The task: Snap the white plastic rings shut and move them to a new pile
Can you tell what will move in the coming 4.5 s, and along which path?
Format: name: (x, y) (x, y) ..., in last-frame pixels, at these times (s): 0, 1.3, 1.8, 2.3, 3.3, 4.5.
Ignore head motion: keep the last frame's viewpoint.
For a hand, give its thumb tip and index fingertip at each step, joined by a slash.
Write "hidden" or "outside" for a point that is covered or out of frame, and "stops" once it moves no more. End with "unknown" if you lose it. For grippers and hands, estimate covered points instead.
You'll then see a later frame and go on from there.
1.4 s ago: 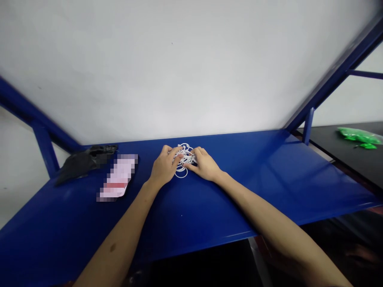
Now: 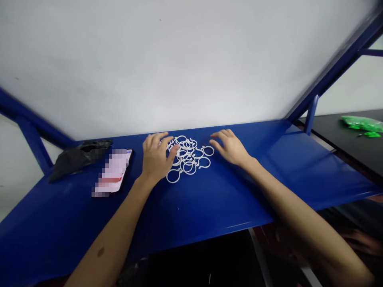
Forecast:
white plastic snap ring: (204, 163) (201, 163) (203, 162) (237, 147) (231, 143) (231, 143)
white plastic snap ring: (208, 151) (208, 151) (208, 151) (208, 151) (202, 156) (212, 153)
left hand: (176, 145)/(174, 136) (199, 161)/(199, 164) (202, 163)/(200, 165) (200, 165)/(201, 163) (196, 158)/(196, 158) (203, 163)/(204, 156)
right hand: (211, 139)/(210, 137) (207, 163)/(205, 164) (208, 161)/(204, 163) (235, 139)/(234, 137) (206, 166)/(201, 165) (213, 151)/(209, 153)

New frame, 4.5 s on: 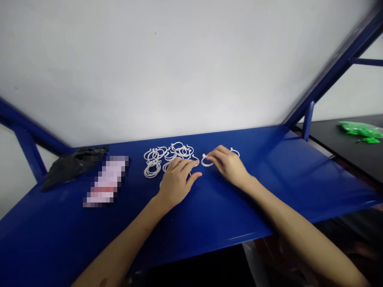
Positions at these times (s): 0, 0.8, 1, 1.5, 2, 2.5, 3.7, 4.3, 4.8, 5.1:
white plastic snap ring: (207, 161) (234, 155) stops
white plastic snap ring: (193, 162) (197, 163) (200, 161) (197, 173) (196, 176) (220, 153) (232, 151) stops
left hand: (198, 172)/(200, 164) (195, 170)/(199, 167) (196, 170)/(199, 167) (192, 166)/(197, 167) (191, 171)/(195, 171) (195, 171)/(194, 159) (178, 169)/(180, 169) (178, 164)/(178, 165) (188, 166)/(188, 164) (186, 165)/(186, 164)
right hand: (208, 159)/(205, 161) (208, 161)/(205, 157) (204, 163)/(203, 161) (202, 169)/(200, 170) (202, 175)/(198, 171) (222, 150)/(219, 152) (203, 171)/(198, 164) (202, 172)/(197, 167) (195, 172)/(197, 167) (193, 180)/(200, 170)

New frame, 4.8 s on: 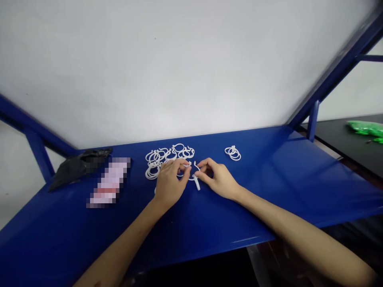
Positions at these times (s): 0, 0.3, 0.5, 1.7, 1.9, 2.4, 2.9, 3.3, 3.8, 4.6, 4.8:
white plastic snap ring: (192, 171) (191, 172) (193, 175) (196, 176) (197, 176) (234, 148) hidden hidden hidden hidden hidden
white plastic snap ring: hidden hidden hidden hidden hidden (183, 179) (188, 176) (195, 176) (198, 174) (196, 180) (197, 176)
left hand: (188, 167)/(188, 165) (187, 167)/(187, 165) (187, 168)/(186, 166) (191, 169)/(191, 168) (191, 170)/(192, 169) (183, 173)/(185, 168) (187, 167)/(188, 165) (193, 170)/(192, 170) (195, 171)/(193, 174) (194, 174)/(194, 180) (194, 173)/(194, 176)
right hand: (196, 174)/(198, 168) (194, 182)/(201, 172) (200, 178)/(200, 169) (201, 171)/(204, 177) (201, 174)/(200, 178) (238, 143)/(237, 142) (218, 153)/(217, 145) (199, 178)/(198, 176) (202, 172)/(200, 174) (202, 178)/(198, 179) (203, 175)/(199, 176)

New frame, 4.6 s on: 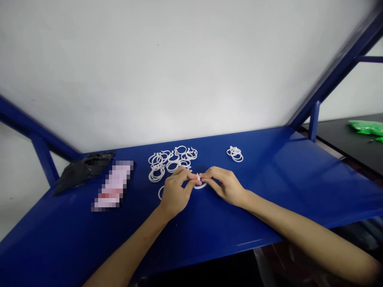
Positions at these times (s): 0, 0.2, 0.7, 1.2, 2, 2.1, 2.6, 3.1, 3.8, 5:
white plastic snap ring: (199, 183) (200, 178) (199, 180) (206, 169) (237, 150) hidden hidden hidden hidden hidden
white plastic snap ring: hidden hidden hidden hidden (188, 163) (192, 164) (203, 168) (198, 175) (226, 158) (231, 156)
left hand: (197, 176)/(197, 182) (197, 175)/(197, 179) (195, 174)/(195, 178) (196, 172)/(198, 168) (190, 167)/(191, 168) (192, 169)/(195, 171) (198, 171)/(199, 161) (196, 169)/(199, 169) (187, 171)/(188, 163) (195, 171)/(197, 170)
right hand: (205, 181)/(201, 181) (206, 177)/(202, 178) (206, 180)/(201, 180) (209, 169)/(205, 172) (240, 143)/(240, 143) (230, 146)/(229, 143) (208, 166)/(208, 164) (202, 174)/(202, 176) (226, 153)/(224, 154) (206, 170)/(205, 169)

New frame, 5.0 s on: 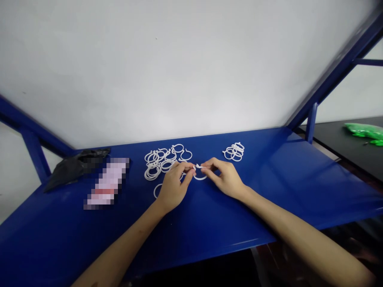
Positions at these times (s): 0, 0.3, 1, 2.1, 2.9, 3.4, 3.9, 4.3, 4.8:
white plastic snap ring: (199, 173) (198, 174) (198, 175) (226, 159) (222, 160) (222, 160) (222, 160) (222, 160) hidden
white plastic snap ring: (186, 155) (186, 155) (186, 155) (190, 167) (199, 171) (198, 174) (197, 175) (197, 179) (221, 161)
left hand: (192, 170)/(194, 168) (192, 170)/(195, 169) (194, 171)/(197, 171) (194, 171)/(198, 170) (192, 168)/(192, 164) (194, 170)/(195, 169) (193, 171)/(195, 171) (192, 174)/(195, 176) (188, 174)/(183, 167)
right hand: (203, 169)/(203, 168) (202, 172)/(202, 172) (202, 173)/(200, 176) (227, 150)/(227, 149) (203, 169)/(203, 165) (203, 173)/(201, 170) (203, 173)/(201, 175) (202, 177)/(199, 179) (221, 155)/(219, 154)

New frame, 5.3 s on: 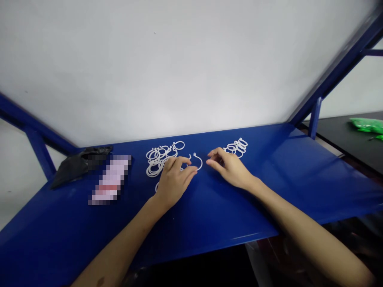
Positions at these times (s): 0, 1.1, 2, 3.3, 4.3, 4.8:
white plastic snap ring: (195, 163) (197, 170) (215, 158) (222, 156) stops
white plastic snap ring: hidden hidden hidden (194, 167) (197, 171) (232, 150)
left hand: (194, 170)/(196, 169) (193, 166)/(195, 168) (182, 164)/(185, 161) (188, 164)/(189, 166) (192, 170)/(194, 169) (182, 168)/(183, 166)
right hand: (208, 161)/(209, 157) (203, 170)/(201, 170) (216, 153)/(212, 154) (201, 171)/(200, 161) (202, 170)/(197, 171) (231, 144)/(229, 140)

